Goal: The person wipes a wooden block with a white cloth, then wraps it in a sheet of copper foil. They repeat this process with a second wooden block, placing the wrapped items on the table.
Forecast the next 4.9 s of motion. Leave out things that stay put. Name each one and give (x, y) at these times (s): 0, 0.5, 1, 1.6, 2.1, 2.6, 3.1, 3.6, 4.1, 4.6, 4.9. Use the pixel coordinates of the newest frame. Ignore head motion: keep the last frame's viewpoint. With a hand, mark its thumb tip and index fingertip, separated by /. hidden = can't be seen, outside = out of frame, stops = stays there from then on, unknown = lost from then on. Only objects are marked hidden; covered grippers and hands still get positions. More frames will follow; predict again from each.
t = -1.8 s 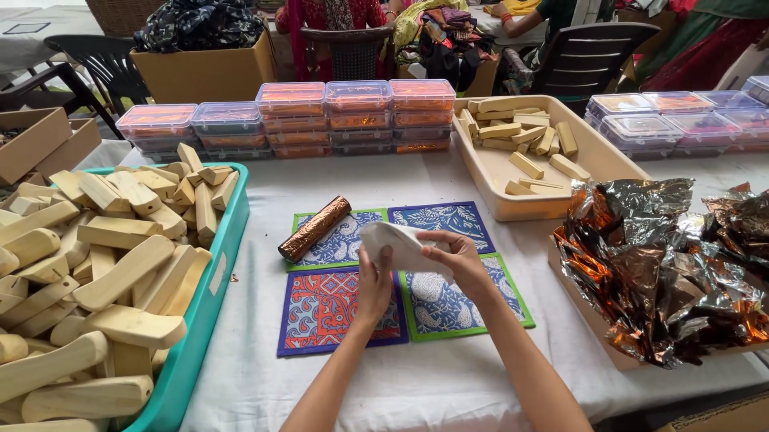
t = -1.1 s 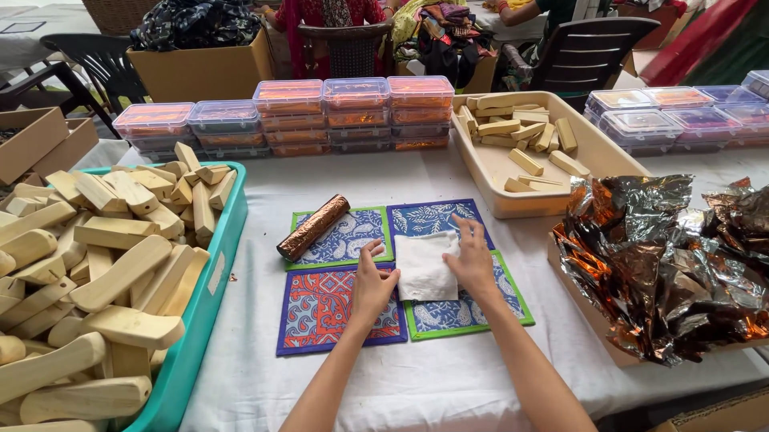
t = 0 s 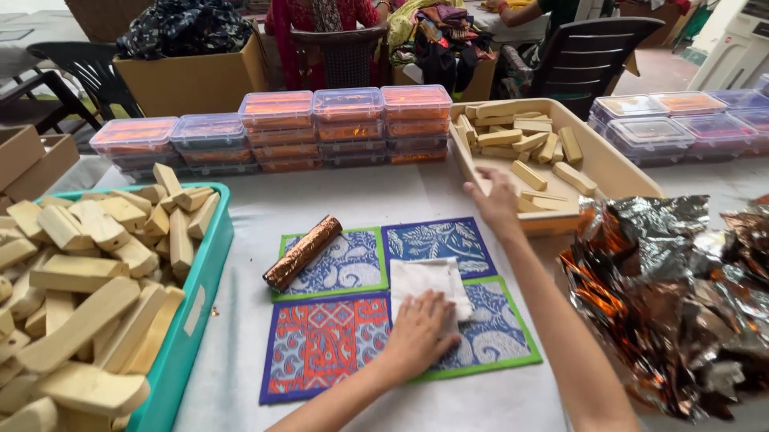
white cloth: (428, 286) (428, 286) (428, 286) (428, 286) (428, 286) (428, 286) (428, 286) (428, 286) (428, 286) (436, 268) (441, 265)
pale wooden block: hidden hidden hidden hidden hidden hidden hidden hidden (501, 122) (480, 160) (477, 187)
pale wooden block: hidden hidden hidden hidden hidden hidden hidden hidden (487, 138) (466, 190) (469, 236)
left hand: (458, 338)/(448, 302) (460, 345)/(455, 315) (450, 333)/(454, 322) (438, 329)/(449, 313) (452, 345)/(448, 314) (454, 346)/(449, 317) (454, 348)/(449, 315) (453, 345)/(448, 315) (455, 332)/(438, 289) (451, 294)/(444, 271) (423, 263)/(389, 232)
right hand: (462, 188)/(472, 174) (522, 181)/(542, 165) (524, 190)/(537, 179) (553, 200)/(542, 193) (527, 200)/(535, 191) (522, 205)/(528, 189) (518, 193)/(526, 183) (527, 190)/(528, 178) (497, 119)/(506, 119) (499, 144)/(477, 145) (503, 173)/(475, 169)

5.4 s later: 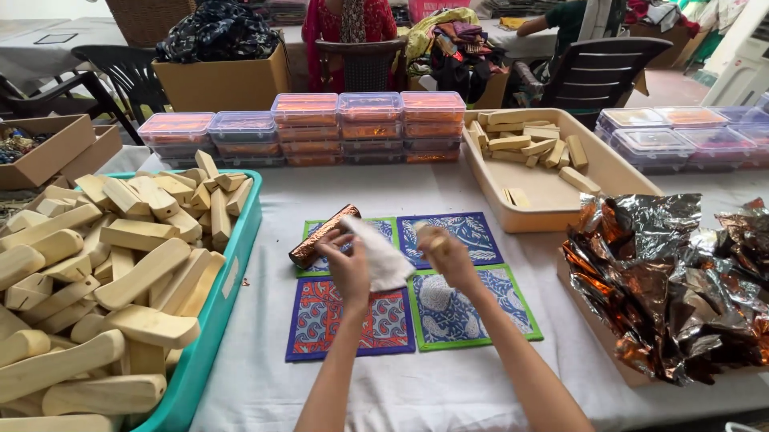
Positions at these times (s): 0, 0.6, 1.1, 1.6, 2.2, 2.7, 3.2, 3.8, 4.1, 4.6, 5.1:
white cloth: (380, 256) (386, 243) (422, 289) (434, 291) (443, 286) (432, 307) (425, 263) (431, 249) (416, 260) (427, 250) (457, 240)
pale wooden block: (433, 244) (423, 291) hidden hidden hidden hidden hidden hidden hidden (401, 246) (453, 274)
pale wooden block: (435, 241) (386, 285) stops
left hand: (359, 239)/(339, 233) (372, 236)/(358, 231) (415, 257)/(404, 249) (418, 287)/(415, 255) (408, 277)/(406, 244) (388, 253)/(379, 243) (379, 245)/(377, 239) (440, 284)/(411, 239) (416, 270)/(391, 232) (399, 248)/(396, 233) (447, 283)/(443, 269)
right hand: (424, 241)/(422, 238) (421, 250)/(408, 229) (434, 243)/(431, 216) (447, 257)/(444, 242) (462, 258)/(453, 239) (429, 289)/(428, 271) (425, 260)/(423, 236) (448, 228)/(423, 233) (419, 242)/(411, 230) (432, 238)/(424, 240) (465, 229)/(453, 235)

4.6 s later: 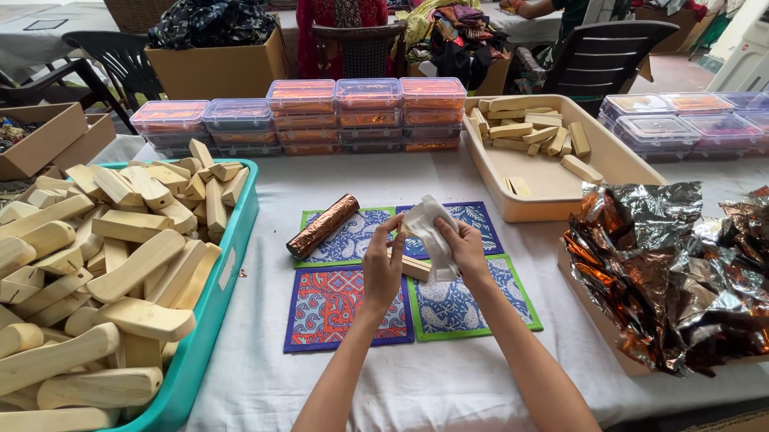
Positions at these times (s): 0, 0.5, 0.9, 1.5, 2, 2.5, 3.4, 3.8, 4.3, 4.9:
white cloth: (433, 234) (462, 224) (426, 231) (420, 234) (463, 206) (431, 212) (418, 222) (446, 216) (459, 209) (423, 219)
pale wooden block: (406, 230) (460, 258) (443, 262) (404, 231) (466, 253) (437, 233) (404, 229) (437, 236) (463, 247) (403, 232)
left hand: (405, 232)/(401, 216) (454, 267)/(450, 253) (457, 274)/(434, 225) (431, 255)/(382, 205) (449, 266)/(451, 251) (433, 251)/(408, 220) (422, 248)/(388, 209) (407, 235)/(404, 218) (460, 276)/(457, 264) (422, 248)/(375, 204)
right hand: (438, 221)/(430, 224) (472, 212)/(459, 218) (443, 226)/(432, 226) (429, 230)/(419, 231) (484, 207)/(471, 215) (452, 219)/(430, 219) (429, 225)/(418, 227) (460, 210)/(449, 218) (486, 214)/(461, 217) (429, 227)/(420, 231)

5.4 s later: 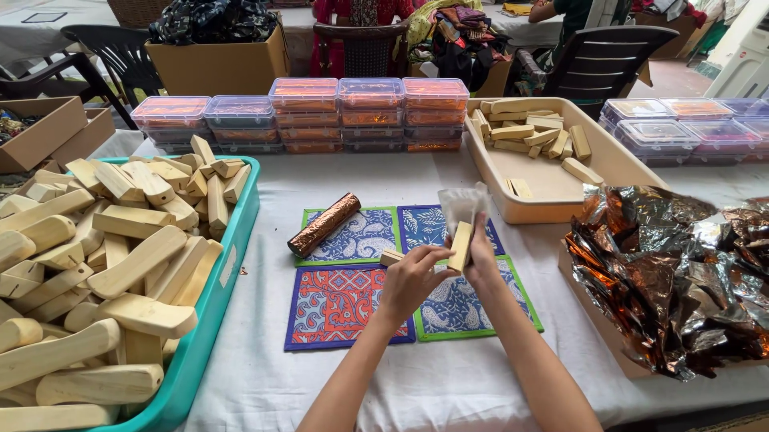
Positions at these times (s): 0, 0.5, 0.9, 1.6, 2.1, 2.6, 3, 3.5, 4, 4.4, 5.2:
white cloth: (463, 208) (420, 231) (435, 218) (451, 205) (419, 227) (445, 217) (458, 210) (423, 233) (462, 230) (430, 244) (402, 244)
pale wooden block: (460, 246) (414, 226) (430, 237) (448, 230) (406, 220) (433, 236) (452, 242) (413, 231) (451, 226) (422, 256) (421, 268)
pale wooden block: (395, 259) (395, 259) (395, 259) (395, 259) (395, 259) (395, 259) (395, 259) (395, 259) (395, 259) (421, 280) (384, 233)
left hand: (452, 271)/(451, 256) (425, 254)/(377, 207) (412, 240)/(407, 216) (445, 265)/(446, 255) (429, 251)/(392, 209) (419, 248)/(417, 230) (448, 270)/(440, 236) (423, 256)/(408, 228) (433, 269)/(425, 232) (434, 289)/(423, 272) (389, 236)/(375, 218)
right hand: (482, 215)/(459, 220) (432, 226)/(419, 225) (447, 219)/(437, 221) (472, 212)/(447, 212) (430, 227)/(413, 229) (454, 217)/(443, 217) (493, 218)/(453, 216) (429, 232)/(424, 218) (464, 215)/(454, 218) (433, 233)/(432, 232) (396, 259)/(400, 226)

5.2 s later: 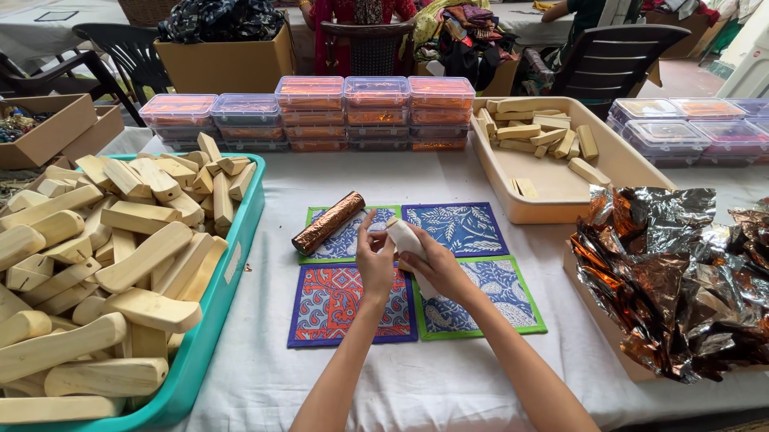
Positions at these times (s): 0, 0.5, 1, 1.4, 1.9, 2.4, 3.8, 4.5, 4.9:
white cloth: (407, 241) (452, 233) (446, 239) (429, 241) (440, 227) (475, 220) (491, 220) (439, 246) (452, 224)
pale wooden block: (395, 228) (426, 224) (442, 252) (411, 244) (413, 244) (462, 249) (478, 260) (421, 234) (443, 246)
left hand: (395, 234)/(381, 216) (393, 227)/(397, 225) (451, 267)/(438, 235) (438, 260)/(395, 207) (421, 240)/(383, 214) (451, 268)/(443, 225) (457, 276)/(456, 253) (439, 265)/(407, 219) (447, 270)/(422, 225)
right hand: (402, 256)/(405, 224) (451, 221)/(442, 219) (452, 221)/(434, 224) (428, 234)/(416, 236) (446, 221)/(436, 227) (482, 210)/(466, 213) (500, 210)/(486, 219) (442, 230)/(423, 234) (459, 223)/(450, 229)

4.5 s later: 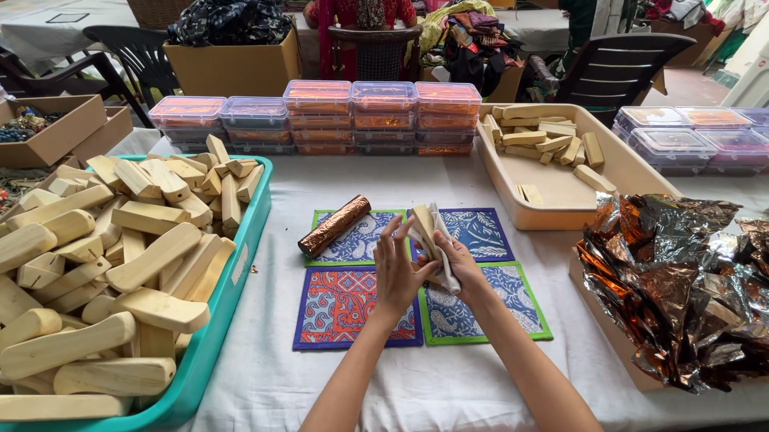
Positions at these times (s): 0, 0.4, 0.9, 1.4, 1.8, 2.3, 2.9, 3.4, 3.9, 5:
white cloth: (442, 246) (455, 225) (449, 234) (460, 232) (449, 228) (453, 225) (434, 245) (461, 227) (458, 225) (441, 234)
pale wooden block: (435, 280) (435, 280) (435, 280) (435, 278) (417, 240) (445, 238) (408, 225) (436, 237) (448, 248) (409, 227)
pale wooden block: (425, 232) (447, 244) (451, 248) (444, 227) (438, 247) hidden hidden (424, 261) stops
left hand: (442, 265)/(411, 218) (451, 270)/(426, 224) (463, 283)/(438, 229) (439, 294)/(435, 260) (427, 246)/(412, 236) (442, 257)/(439, 238) (434, 251)/(394, 206) (422, 236)/(418, 215) (458, 273)/(447, 230) (420, 237)/(405, 223)
right hand: (445, 230)/(426, 234) (462, 223)/(453, 229) (466, 222)/(447, 223) (457, 223)/(446, 227) (450, 228)/(442, 235) (462, 210)/(447, 214) (430, 232)/(419, 230) (466, 216)/(457, 224) (470, 217)/(453, 220) (442, 226)/(439, 224)

